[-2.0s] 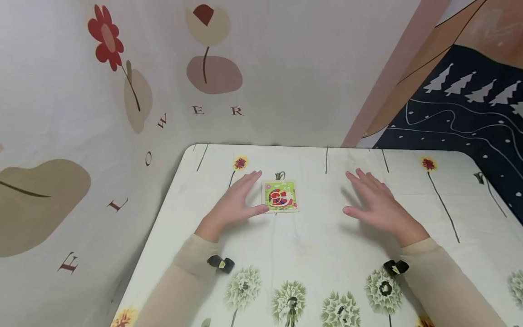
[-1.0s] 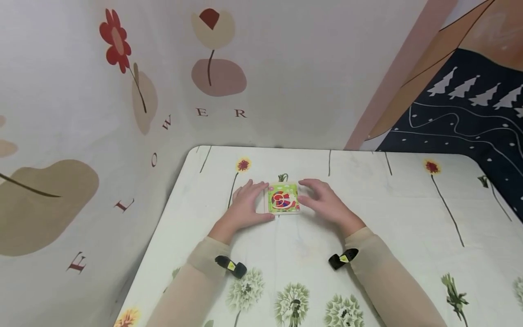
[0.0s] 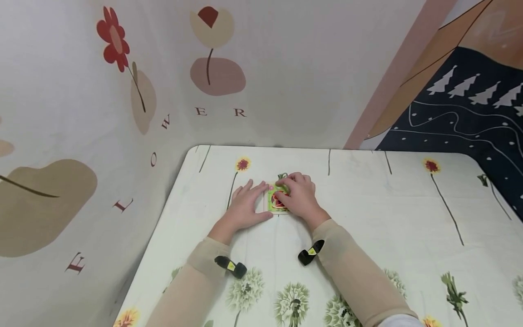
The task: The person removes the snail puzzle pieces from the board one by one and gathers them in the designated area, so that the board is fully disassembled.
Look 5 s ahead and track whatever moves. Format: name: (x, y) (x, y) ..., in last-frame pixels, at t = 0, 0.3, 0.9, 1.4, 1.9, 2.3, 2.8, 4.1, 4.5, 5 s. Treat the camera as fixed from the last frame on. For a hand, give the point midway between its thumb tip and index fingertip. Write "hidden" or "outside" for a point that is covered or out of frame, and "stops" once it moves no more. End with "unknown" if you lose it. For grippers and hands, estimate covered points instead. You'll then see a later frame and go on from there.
green corner puzzle piece with pink spot: (273, 189) (273, 189) (275, 189) (275, 189) (276, 187) (276, 188) (276, 190) (276, 190) (305, 189) (325, 190)
right hand: (269, 189) (269, 188) (267, 189) (268, 189) (268, 189) (265, 188) (262, 194) (264, 183) (298, 190) (319, 193)

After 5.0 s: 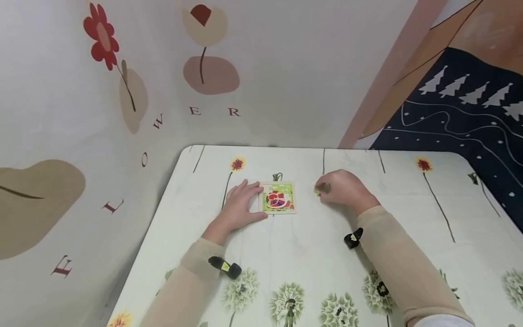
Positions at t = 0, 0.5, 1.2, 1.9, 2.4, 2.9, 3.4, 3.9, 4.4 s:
right hand: (314, 192) (315, 189) (301, 185) (270, 190) stops

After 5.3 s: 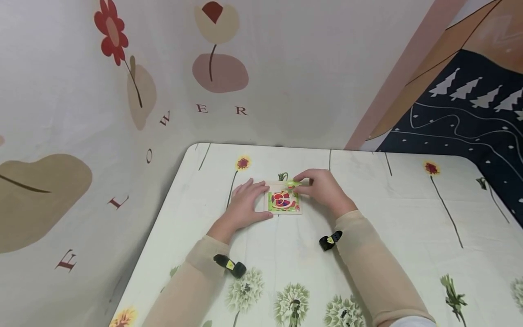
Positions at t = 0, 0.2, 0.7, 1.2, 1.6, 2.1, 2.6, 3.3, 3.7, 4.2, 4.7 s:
green edge puzzle piece: (293, 184) (309, 184) (334, 186) (342, 189) stops
right hand: (287, 187) (301, 186) (330, 187) (337, 190) (337, 190) (337, 189) (321, 186) (291, 186) (284, 192) stops

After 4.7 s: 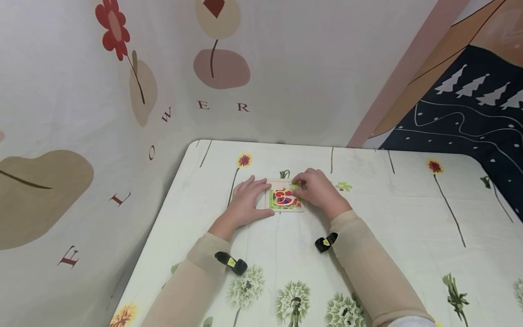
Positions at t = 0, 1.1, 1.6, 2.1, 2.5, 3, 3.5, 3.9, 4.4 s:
green corner puzzle piece: (296, 186) (295, 185) (295, 185) (295, 185) (294, 186) (294, 187) (295, 188) (328, 189) (365, 189)
right hand: (285, 189) (285, 188) (283, 187) (287, 187) (285, 188) (282, 191) (285, 190) (321, 189) (357, 190)

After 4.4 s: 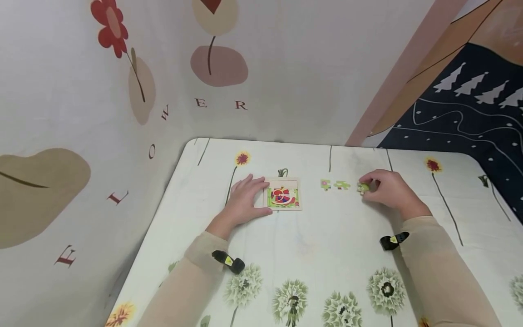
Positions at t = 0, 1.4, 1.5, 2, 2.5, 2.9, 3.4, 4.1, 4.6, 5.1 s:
red and green puzzle piece: (275, 193) (275, 193) (275, 193) (275, 193) (275, 194) (276, 193) (277, 192) (278, 192) (278, 192) (299, 192)
right hand: (356, 189) (341, 180) (334, 179) (289, 187) (268, 196) (268, 196) (267, 196) (267, 195) (267, 194) (287, 193)

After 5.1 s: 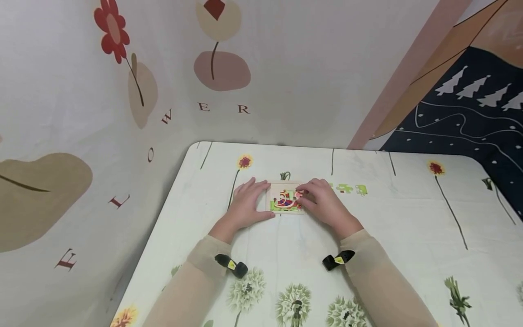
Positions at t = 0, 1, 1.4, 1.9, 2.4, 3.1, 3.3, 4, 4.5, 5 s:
red and green puzzle piece: (302, 194) (333, 199) stops
right hand: (289, 196) (327, 201) (325, 201) (309, 200) (285, 199) (275, 194) stops

